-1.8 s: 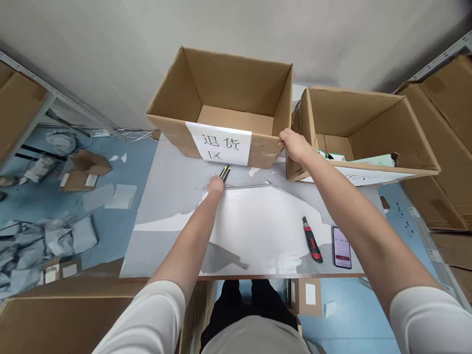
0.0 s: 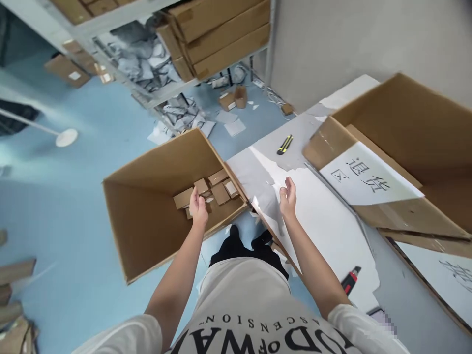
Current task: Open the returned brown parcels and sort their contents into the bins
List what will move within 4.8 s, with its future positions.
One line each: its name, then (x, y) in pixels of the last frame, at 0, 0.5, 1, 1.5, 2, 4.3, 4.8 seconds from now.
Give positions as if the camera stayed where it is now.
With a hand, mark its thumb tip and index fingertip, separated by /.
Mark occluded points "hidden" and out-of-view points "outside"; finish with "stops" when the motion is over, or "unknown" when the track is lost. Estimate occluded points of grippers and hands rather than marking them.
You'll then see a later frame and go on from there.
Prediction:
small taped brown parcel: hidden (194, 209) (194, 209) (194, 209) (195, 209) (172, 197) (182, 196)
left hand: (199, 196)/(196, 187) (126, 226)/(129, 219) (122, 233)/(125, 230) (162, 210)/(161, 211) (190, 206)/(187, 204) unknown
right hand: (277, 189)/(284, 177) (200, 192)/(206, 180) (192, 191)/(199, 183) (202, 192)/(206, 190) (200, 201)/(203, 198) (186, 182)/(188, 187) (212, 202)/(213, 196)

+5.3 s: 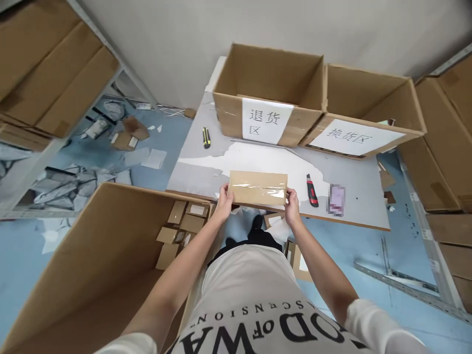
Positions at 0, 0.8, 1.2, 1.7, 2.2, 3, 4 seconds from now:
small taped brown parcel: (258, 189) (276, 183) (275, 179) (274, 182) stops
left hand: (231, 190)/(230, 185) (262, 194)/(257, 183) (257, 183)/(257, 183) (257, 180)/(253, 188) (254, 195)/(253, 190) (260, 178)/(254, 187) (255, 193)/(255, 189)
right hand: (294, 192)/(283, 189) (297, 198)/(299, 188) (292, 193)/(290, 188) (291, 191)/(288, 196) (287, 204)/(291, 191) (298, 185)/(295, 191) (293, 199)/(292, 189)

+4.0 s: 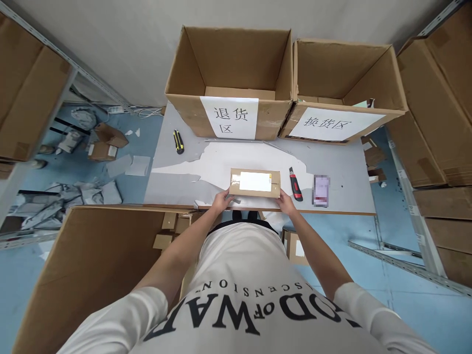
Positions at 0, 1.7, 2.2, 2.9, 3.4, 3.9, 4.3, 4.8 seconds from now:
red and black utility knife: (295, 185) (295, 185) (295, 185) (295, 185) (293, 179) (278, 160) (238, 178) (248, 179)
left hand: (234, 197)/(235, 192) (233, 198)/(234, 192) (230, 181)/(229, 185) (234, 183)/(233, 185) (239, 188)/(235, 186) (246, 199)/(244, 186) stops
right hand: (274, 198)/(273, 187) (269, 199)/(270, 188) (274, 184)/(274, 187) (272, 184)/(273, 187) (289, 188)/(298, 180) (281, 170)/(278, 154) (249, 181)/(237, 176) (256, 183)/(243, 179)

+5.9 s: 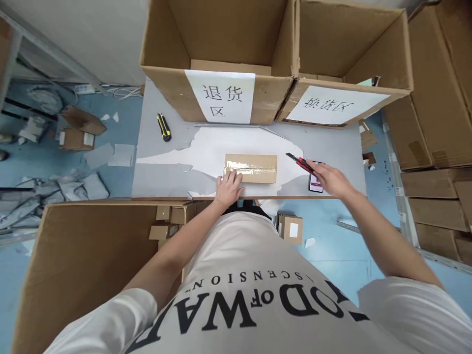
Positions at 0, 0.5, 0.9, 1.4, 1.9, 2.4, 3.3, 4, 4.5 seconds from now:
small taped brown parcel: (251, 168) (251, 167) (251, 168) (251, 167) (251, 168) (250, 161) (245, 161) stops
red and black utility knife: (303, 164) (288, 177) (291, 179) (294, 192) (282, 182) (273, 139) (272, 184) (273, 180) (276, 146)
left hand: (243, 187)/(242, 174) (251, 184)/(243, 155) (252, 185)/(244, 156) (252, 185)/(245, 155) (230, 153)/(232, 153) (231, 178)/(230, 175) (231, 143)/(228, 135) (232, 138)/(231, 137) (221, 170)/(219, 170)
right hand: (313, 174)/(303, 162) (287, 185)/(288, 173) (292, 189)/(290, 176) (295, 199)/(296, 185) (282, 183)/(283, 182) (272, 138)/(274, 138) (272, 184)/(272, 181) (274, 178)/(274, 177) (273, 145)/(275, 143)

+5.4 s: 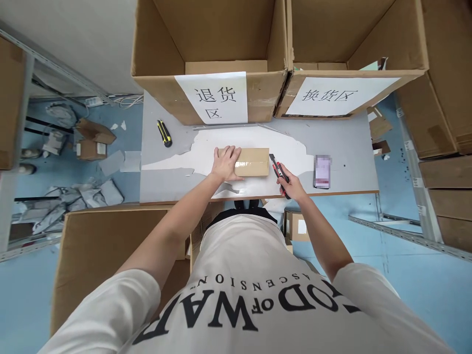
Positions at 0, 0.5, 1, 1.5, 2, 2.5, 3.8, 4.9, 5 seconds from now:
red and black utility knife: (280, 172) (276, 181) (291, 174) (287, 169) (273, 166) (249, 177) stops
left hand: (243, 180)/(240, 149) (243, 178)/(239, 149) (245, 172)/(240, 150) (242, 190)/(239, 172) (243, 192)/(239, 172) (245, 195)/(240, 173) (221, 176)/(221, 151) (233, 184)/(224, 161) (231, 183)/(216, 157)
right hand: (278, 179)/(280, 163) (279, 190)/(277, 175) (293, 183)/(298, 172) (291, 181)/(296, 169) (279, 167)/(284, 153) (254, 154)/(253, 150) (257, 185)/(247, 178) (258, 176)/(266, 153) (259, 176)/(268, 152)

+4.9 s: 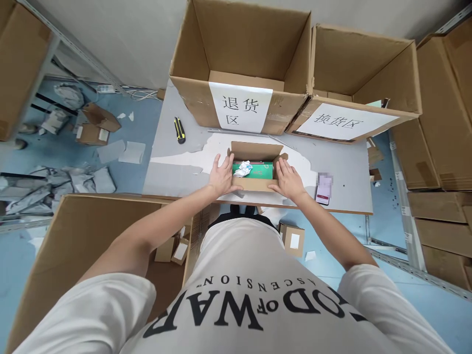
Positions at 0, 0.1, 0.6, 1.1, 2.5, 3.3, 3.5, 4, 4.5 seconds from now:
small taped brown parcel: (256, 168) (255, 166) (254, 166) (256, 166) (255, 166) (255, 159) (255, 157) (250, 143) (251, 146)
crumpled white paper: (243, 169) (243, 169) (243, 169) (248, 169) (204, 171) stops
green and white product box: (256, 171) (256, 171) (256, 171) (256, 171) (250, 170) (249, 161) (248, 160) (272, 144) (267, 181)
left hand: (244, 188)/(238, 164) (242, 186)/(232, 159) (240, 185)/(226, 159) (253, 173)/(253, 164) (239, 182)/(241, 180) (241, 177)/(242, 176) (243, 176)/(244, 174) (242, 162)/(245, 155) (250, 177)/(250, 153)
right hand: (268, 183)/(277, 163) (269, 184)/(280, 162) (274, 180)/(281, 162) (270, 175)/(268, 165) (268, 180)/(267, 169) (258, 165)/(263, 155) (253, 165)/(259, 156) (280, 155)/(288, 139) (268, 185)/(273, 176)

